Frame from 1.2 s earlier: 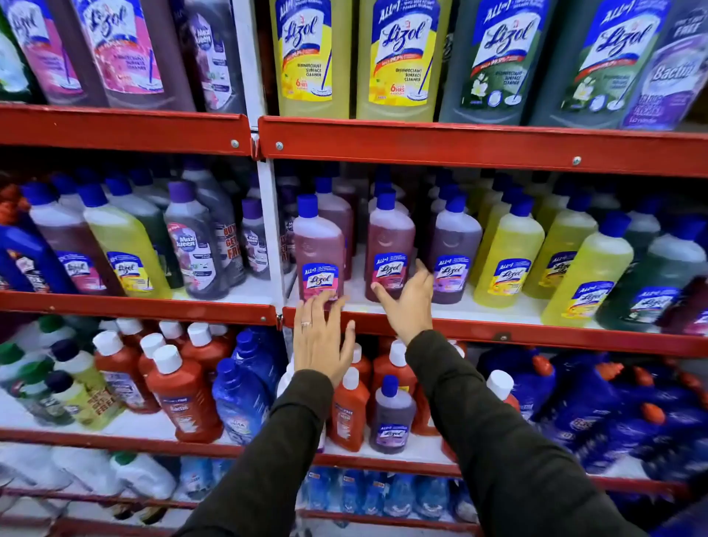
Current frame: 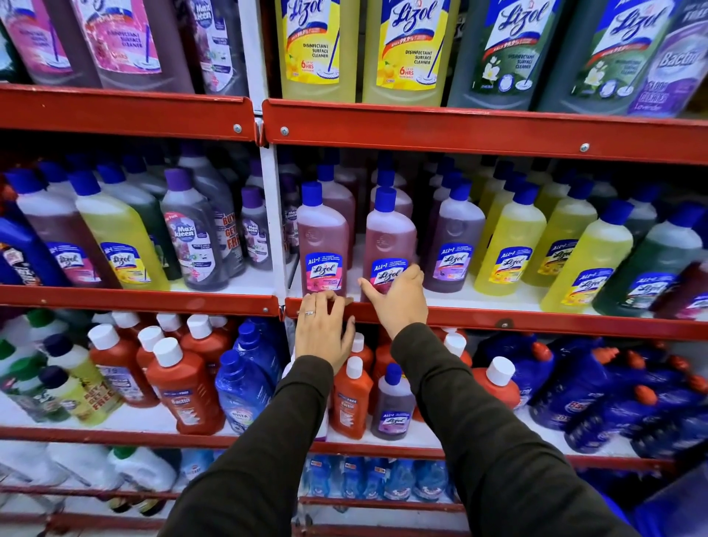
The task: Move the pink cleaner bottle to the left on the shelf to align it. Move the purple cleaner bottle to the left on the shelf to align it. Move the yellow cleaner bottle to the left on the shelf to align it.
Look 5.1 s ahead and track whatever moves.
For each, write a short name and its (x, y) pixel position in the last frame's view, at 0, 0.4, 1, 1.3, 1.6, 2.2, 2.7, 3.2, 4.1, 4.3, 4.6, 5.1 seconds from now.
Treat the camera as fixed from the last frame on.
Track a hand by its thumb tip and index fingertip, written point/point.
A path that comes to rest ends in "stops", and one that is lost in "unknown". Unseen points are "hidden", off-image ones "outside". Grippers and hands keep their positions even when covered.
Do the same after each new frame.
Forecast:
yellow Lizol cleaner bottle: (511, 244) (511, 244) (511, 244) (511, 244) (511, 244) (511, 244) (510, 242) (518, 252) (523, 256) stops
left hand: (348, 320)/(338, 307) (352, 316)/(339, 305) (356, 314)/(338, 306) (355, 315)/(337, 306) (353, 313)/(337, 304) (353, 312)/(339, 305) (352, 312)/(338, 306) (350, 311)/(338, 306) (513, 320)/(501, 282) (530, 281)/(495, 263) (540, 266)/(497, 259) (499, 290)/(480, 270)
right hand: (362, 278)/(405, 267) (410, 264)/(454, 261) (430, 255)/(476, 252) (430, 263)/(474, 258) (430, 271)/(474, 265) (457, 268)/(488, 268) (476, 263)/(530, 262) (483, 281)/(530, 277) (560, 265)/(549, 259) (563, 262)/(540, 260) (554, 273)/(525, 270) (561, 284)/(549, 274)

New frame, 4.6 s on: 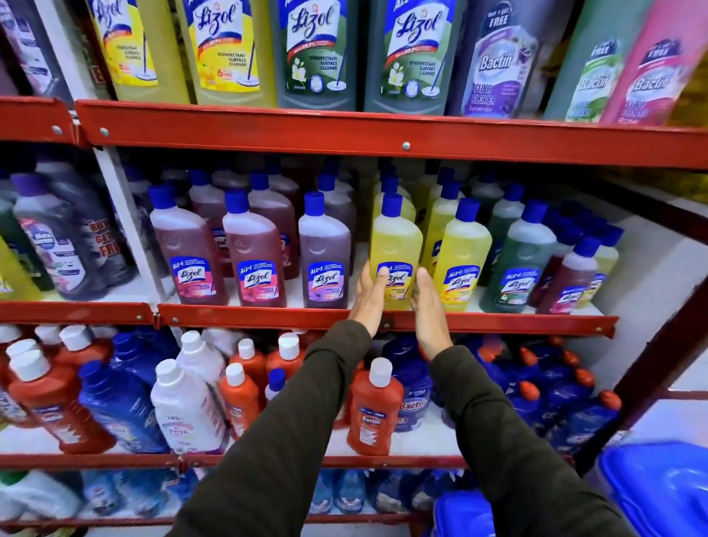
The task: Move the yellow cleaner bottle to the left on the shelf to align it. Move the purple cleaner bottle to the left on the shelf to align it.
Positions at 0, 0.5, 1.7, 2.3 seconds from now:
left hand: (389, 264)/(371, 259) (348, 289)/(339, 269) (281, 283)/(278, 263) (236, 268)/(233, 254)
right hand: (413, 271)/(405, 269) (415, 281)/(409, 272) (339, 280)/(332, 278) (268, 271)/(279, 262)

